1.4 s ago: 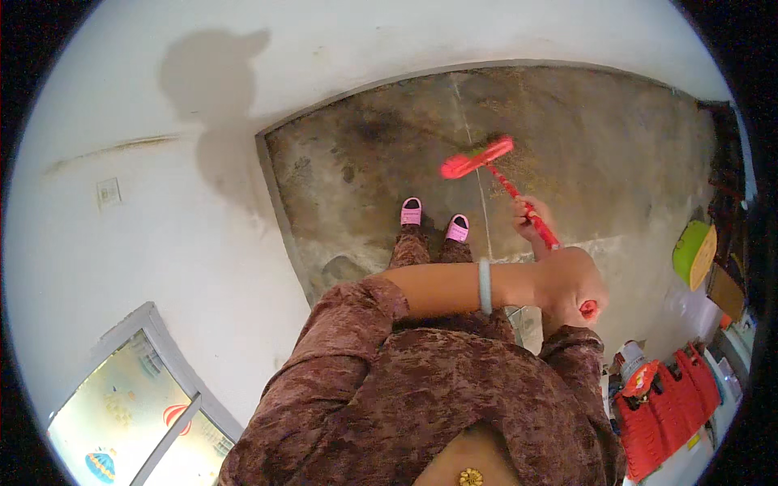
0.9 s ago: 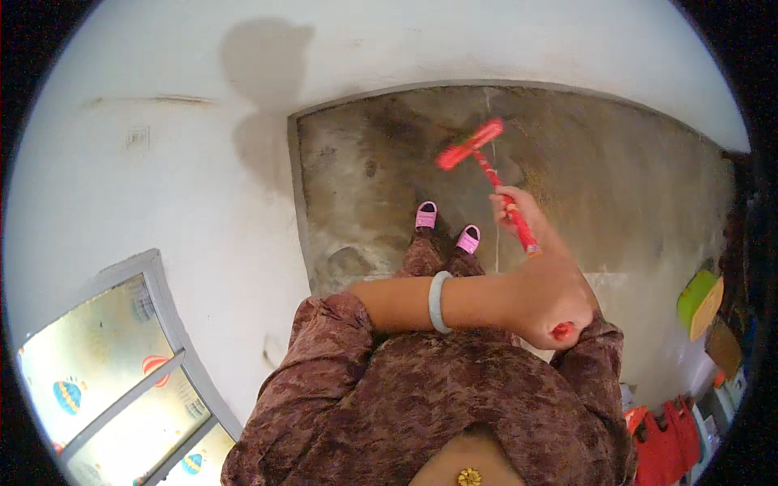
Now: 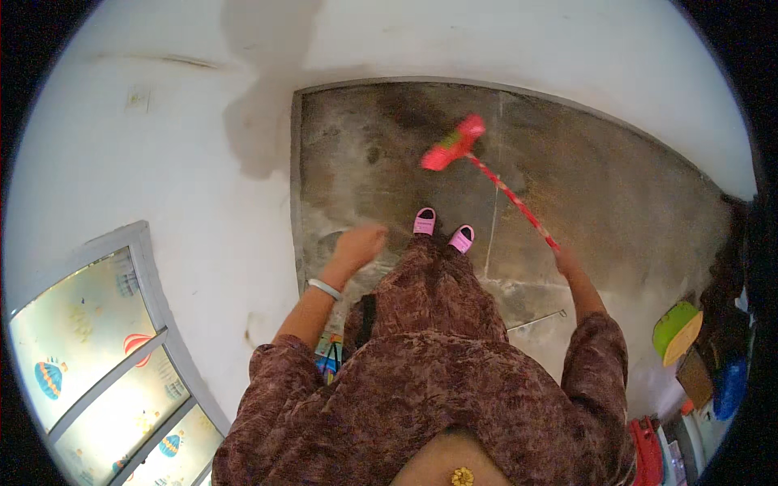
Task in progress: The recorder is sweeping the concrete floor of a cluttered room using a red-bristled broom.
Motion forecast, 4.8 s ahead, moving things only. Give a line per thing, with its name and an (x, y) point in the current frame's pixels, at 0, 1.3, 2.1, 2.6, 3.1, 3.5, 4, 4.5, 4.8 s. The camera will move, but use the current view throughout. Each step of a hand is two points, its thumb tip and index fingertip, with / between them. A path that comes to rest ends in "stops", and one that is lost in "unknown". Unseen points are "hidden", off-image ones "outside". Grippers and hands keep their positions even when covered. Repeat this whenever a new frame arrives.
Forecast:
red broom: (501, 185) (510, 181) (512, 175) (566, 165) (612, 212) (562, 184) (613, 189) (593, 190) (619, 206)
left hand: (383, 241)/(382, 232) (323, 267)/(328, 260) (374, 175)/(376, 179) (419, 159)/(416, 164) (454, 135)/(448, 138) (460, 116)/(453, 122) (437, 140)/(433, 143) (466, 128)/(463, 131) (487, 121)/(483, 126)
right hand: (552, 250)/(556, 253) (539, 220)/(544, 227) (545, 247)/(546, 254) (592, 191)/(594, 198) (620, 301)/(619, 305) (586, 231)/(587, 244) (637, 231)/(638, 241) (616, 224)/(617, 232) (632, 253)/(631, 261)

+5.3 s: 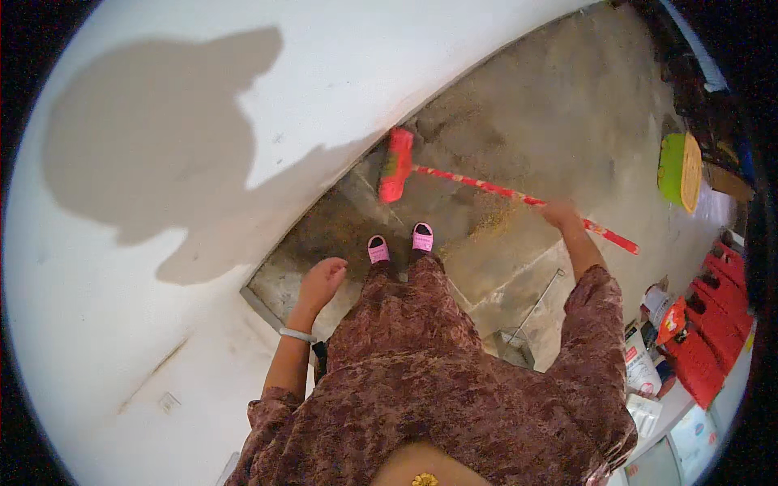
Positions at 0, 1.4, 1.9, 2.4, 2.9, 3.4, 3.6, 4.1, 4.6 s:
red broom: (498, 190) (506, 173) (502, 179) (536, 244) (488, 248) (536, 304) (531, 326) (425, 304) (488, 350)
left hand: (343, 272)/(342, 265) (465, 358)/(476, 358) (484, 369)/(491, 385) (487, 372)/(485, 388) (491, 398)/(477, 409) (433, 413)/(432, 413) (401, 435)/(405, 431) (380, 426)/(381, 420) (414, 431)/(415, 425)
right hand: (538, 204)/(549, 209) (551, 229)/(554, 232) (549, 247)/(551, 246) (565, 315)/(569, 321) (504, 286)/(504, 289) (539, 332)/(541, 337) (529, 358)/(530, 363) (433, 325)/(437, 326) (480, 371)/(480, 373)

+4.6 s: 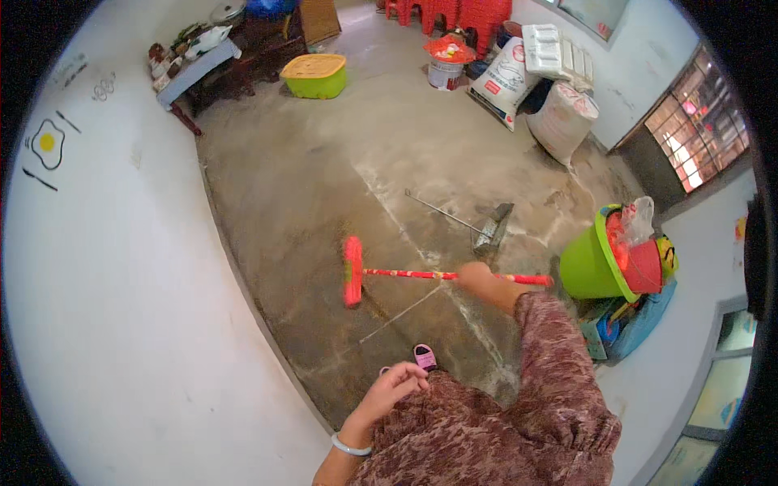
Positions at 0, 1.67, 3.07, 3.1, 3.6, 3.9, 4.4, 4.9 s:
red broom: (430, 275) (498, 351) (440, 344) (443, 339) (495, 400) (529, 424) (591, 365) (612, 343)
left hand: (416, 379)/(425, 375) (445, 318)/(432, 330) (401, 301)/(381, 312) (398, 294)/(372, 306) (498, 369)/(468, 382) (563, 397)/(545, 396) (632, 324)/(623, 322) (646, 294)/(639, 292)
right hand: (457, 281)/(466, 279) (452, 334)/(450, 336) (402, 310)/(400, 309) (397, 297)/(394, 296) (462, 357)/(459, 360) (509, 398)/(506, 399) (566, 345)/(563, 345) (581, 323)/(579, 325)

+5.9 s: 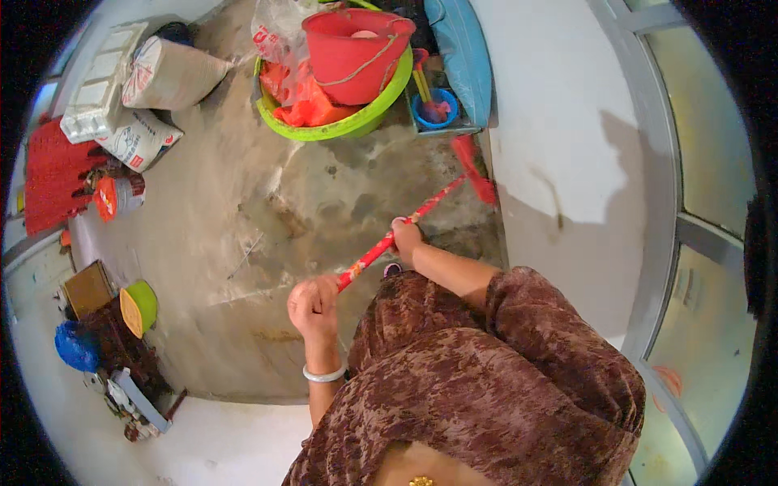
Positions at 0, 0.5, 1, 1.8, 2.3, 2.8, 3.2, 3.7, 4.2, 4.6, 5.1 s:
red broom: (413, 217) (368, 237) (368, 230) (303, 269) (293, 282) (284, 275) (289, 254) (315, 259) (290, 308) (286, 249) (327, 321)
left hand: (309, 287)/(313, 306) (253, 328)/(260, 344) (273, 296)/(275, 315) (239, 362)/(247, 373) (243, 378)/(254, 389) (248, 378)/(260, 388) (254, 355)/(264, 367) (273, 366)/(277, 373) (261, 414)/(275, 424) (298, 353)/(309, 359) (331, 436)/(349, 441)
right hand: (395, 222)/(393, 229) (348, 245)/(350, 252) (361, 227)/(361, 230) (306, 269)/(310, 273) (302, 280)/(305, 284) (296, 278)/(299, 282) (298, 258)/(301, 261) (316, 265)/(319, 267) (301, 310)/(305, 315) (312, 259)/(315, 258) (349, 331)/(355, 331)

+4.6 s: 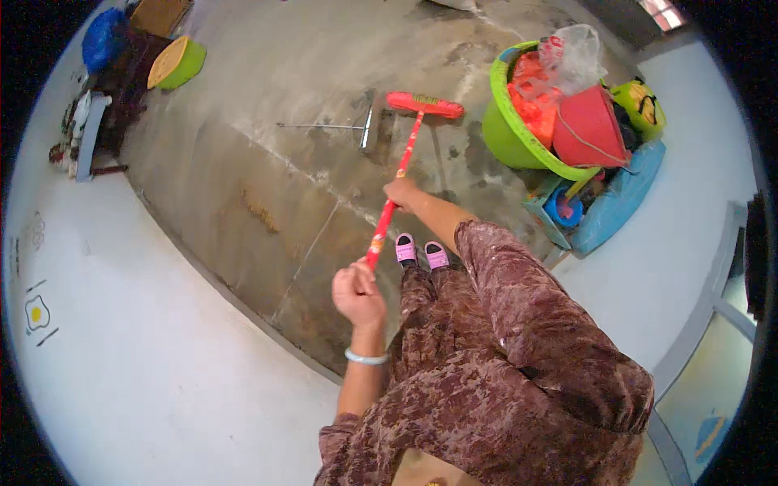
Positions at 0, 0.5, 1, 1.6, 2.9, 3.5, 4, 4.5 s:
red broom: (400, 174) (375, 265) (377, 252) (249, 257) (203, 222) (215, 220) (224, 235) (312, 340)
left hand: (352, 273)/(359, 288) (302, 383)/(316, 399) (299, 307)/(304, 311) (161, 319)/(170, 336) (134, 282)/(142, 298) (152, 267)/(156, 283) (207, 310)/(217, 325) (371, 449)/(394, 447)
right hand: (382, 199)/(384, 201) (360, 286)/(364, 291) (373, 252)/(376, 249) (260, 256)/(263, 259) (218, 233)/(221, 235) (231, 237)/(234, 238) (249, 251)/(253, 254) (346, 349)/(351, 348)

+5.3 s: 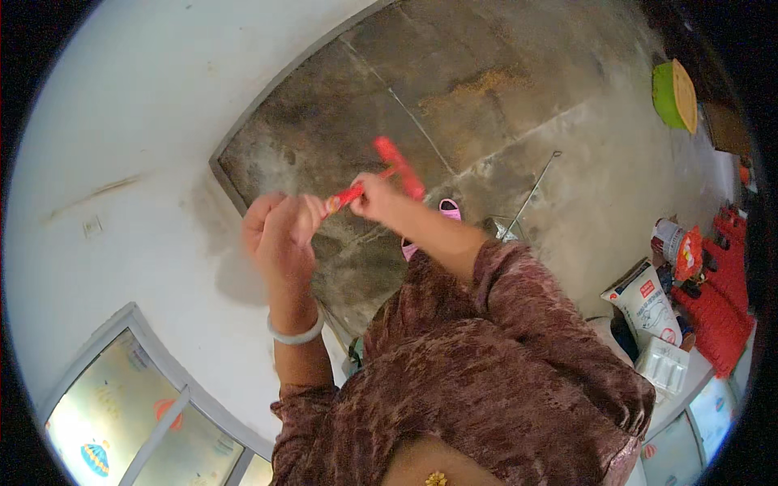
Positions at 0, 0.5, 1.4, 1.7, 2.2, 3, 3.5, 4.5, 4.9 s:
red broom: (360, 190) (431, 143) (476, 103) (467, 98) (373, 156) (555, 87) (444, 95) (485, 60) (380, 49)
left hand: (286, 198)/(287, 229) (299, 222)/(313, 243) (464, 203)/(459, 214) (374, 205)/(376, 204) (339, 276)/(345, 284) (308, 229)/(313, 234) (340, 222)/(345, 226) (573, 64)/(575, 93) outside/(506, 28)
right hand: (353, 180)/(359, 184) (392, 153)/(390, 159) (437, 125)/(444, 128) (491, 132)/(499, 137) (415, 155)/(422, 158) (602, 105)/(614, 109) (487, 107)/(493, 111) (570, 104)/(579, 115) (402, 47)/(408, 52)

